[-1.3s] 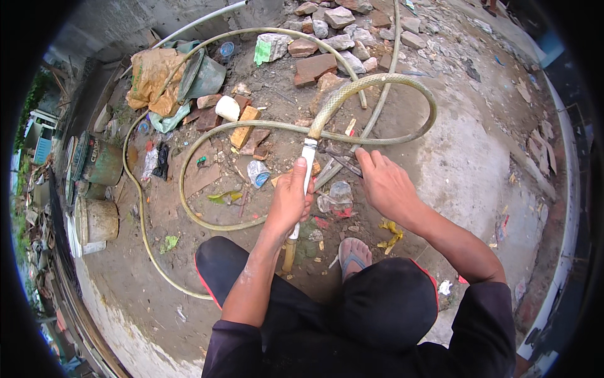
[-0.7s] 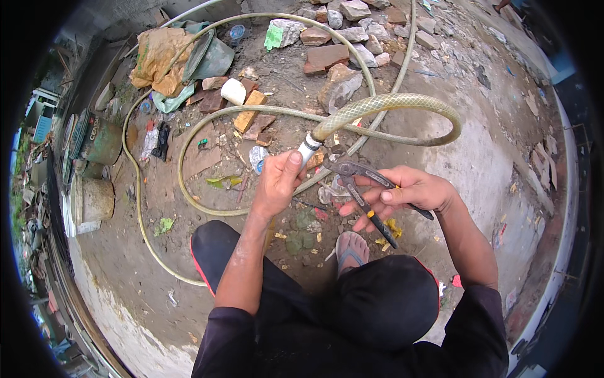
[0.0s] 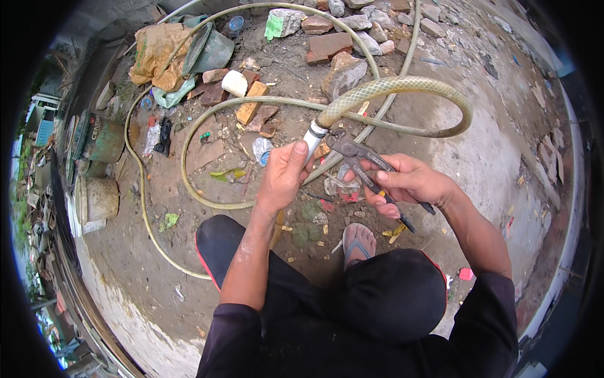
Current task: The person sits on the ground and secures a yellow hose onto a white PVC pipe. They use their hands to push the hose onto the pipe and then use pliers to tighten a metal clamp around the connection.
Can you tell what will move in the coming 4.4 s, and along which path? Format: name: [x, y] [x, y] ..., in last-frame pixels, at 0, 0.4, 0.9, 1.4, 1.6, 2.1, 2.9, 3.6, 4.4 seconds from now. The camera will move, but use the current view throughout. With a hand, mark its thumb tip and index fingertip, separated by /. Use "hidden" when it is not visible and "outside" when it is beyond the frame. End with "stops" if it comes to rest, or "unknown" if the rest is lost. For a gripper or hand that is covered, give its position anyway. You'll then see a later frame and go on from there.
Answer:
white PVC pipe: [311, 144] [320, 138] [318, 146] [315, 148] [316, 151] [313, 164] [333, 132] [299, 154] [303, 164]
yellow braided hose: [401, 84] [399, 60] [400, 99] [398, 105] [399, 115] [403, 144] [406, 61] [388, 120] [397, 143]
pliers with black and yellow handles: [365, 164] [364, 141] [367, 172] [376, 181] [380, 175] [380, 182] [367, 141] [369, 181] [366, 186]
left hand: [300, 140]/[306, 171] [309, 133]/[317, 170] [310, 145]/[310, 167] [308, 146]/[306, 163] [313, 152]/[311, 164] [318, 166]/[307, 169] [328, 136]/[328, 162] [288, 151]/[288, 177] [299, 163]/[308, 170]
right hand: [376, 173]/[350, 176] [378, 152]/[374, 130] [379, 187]/[353, 166] [387, 189]/[361, 182] [392, 179]/[367, 181] [392, 192]/[372, 201] [379, 151]/[379, 138] [379, 198]/[351, 200] [375, 202]/[361, 218]

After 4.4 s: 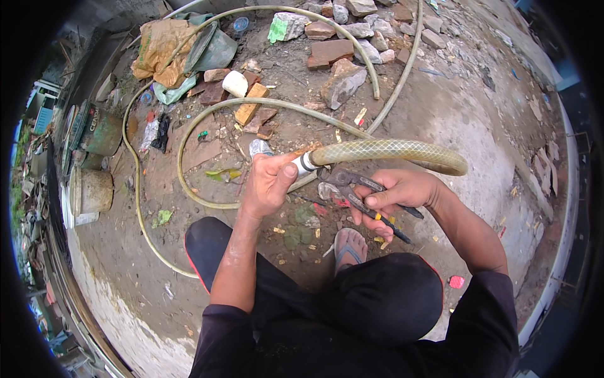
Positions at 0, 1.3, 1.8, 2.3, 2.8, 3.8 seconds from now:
white PVC pipe: [299, 165] [312, 140] [308, 152] [310, 155] [316, 130] [283, 151]
yellow braided hose: [392, 149] [405, 87] [392, 118] [396, 124] [384, 60] [359, 61]
pliers with black and yellow handles: [360, 190] [351, 160] [366, 180] [367, 178] [349, 135] [330, 126]
left hand: [295, 164]/[303, 172] [302, 139]/[303, 169] [302, 152]/[299, 169] [307, 155]/[303, 169] [310, 129]/[315, 162] [274, 123]/[283, 169]
right hand: [368, 205]/[353, 221] [350, 174]/[342, 160] [362, 199]/[344, 200] [362, 193]/[353, 205] [364, 145]/[360, 130] [327, 140]/[331, 142]

